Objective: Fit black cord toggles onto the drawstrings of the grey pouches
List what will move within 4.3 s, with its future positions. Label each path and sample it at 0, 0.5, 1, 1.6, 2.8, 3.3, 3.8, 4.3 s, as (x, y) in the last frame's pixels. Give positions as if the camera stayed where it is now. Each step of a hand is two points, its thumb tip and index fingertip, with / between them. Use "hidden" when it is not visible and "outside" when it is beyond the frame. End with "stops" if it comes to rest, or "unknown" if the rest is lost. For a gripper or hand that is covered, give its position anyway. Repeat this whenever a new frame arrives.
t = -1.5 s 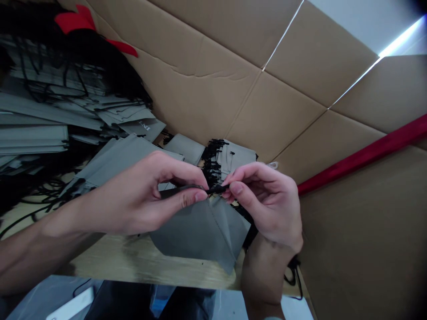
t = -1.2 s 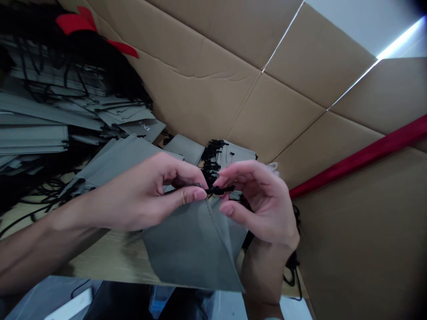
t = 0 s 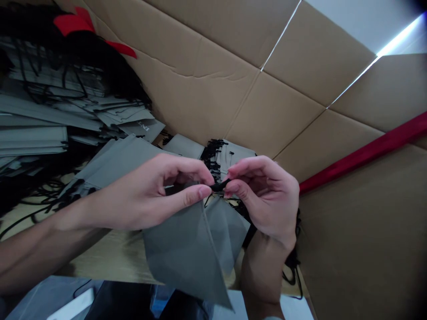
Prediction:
grey drawstring pouch: (183, 244) (171, 254) (175, 238) (167, 242) (190, 232) (181, 265) (186, 249) (182, 245)
left hand: (216, 192)/(216, 198) (215, 192)/(210, 201) (212, 190)/(200, 206) (202, 187)/(190, 209) (208, 189)/(206, 203) (200, 207)/(185, 217) (197, 198)/(178, 215) (200, 194)/(192, 215)
right hand: (215, 189)/(230, 174) (213, 196)/(217, 186) (227, 178)/(221, 184) (200, 205)/(207, 197) (211, 192)/(208, 194) (213, 209)/(214, 209) (204, 205)/(214, 195) (214, 194)/(209, 197)

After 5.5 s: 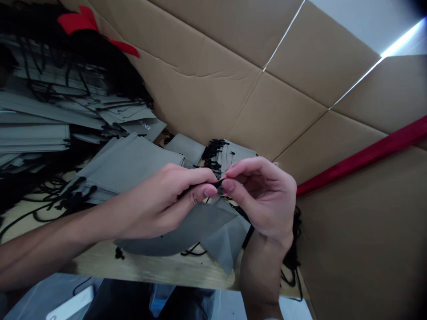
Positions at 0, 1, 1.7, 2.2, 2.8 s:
grey drawstring pouch: (170, 233) (183, 221) (175, 241) (190, 219) (213, 200)
left hand: (213, 190)/(207, 206) (209, 178)/(205, 197) (214, 179)/(204, 199) (213, 188)/(206, 193) (207, 176)/(205, 162)
right hand: (218, 185)/(227, 179) (221, 172)/(211, 179) (220, 181)/(223, 168) (233, 164)/(234, 163) (242, 177)/(249, 176)

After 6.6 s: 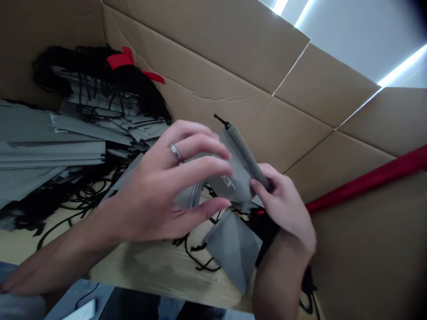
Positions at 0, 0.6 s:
grey drawstring pouch: (234, 173) (233, 239)
right hand: (248, 177)/(242, 168) (236, 203)/(249, 192)

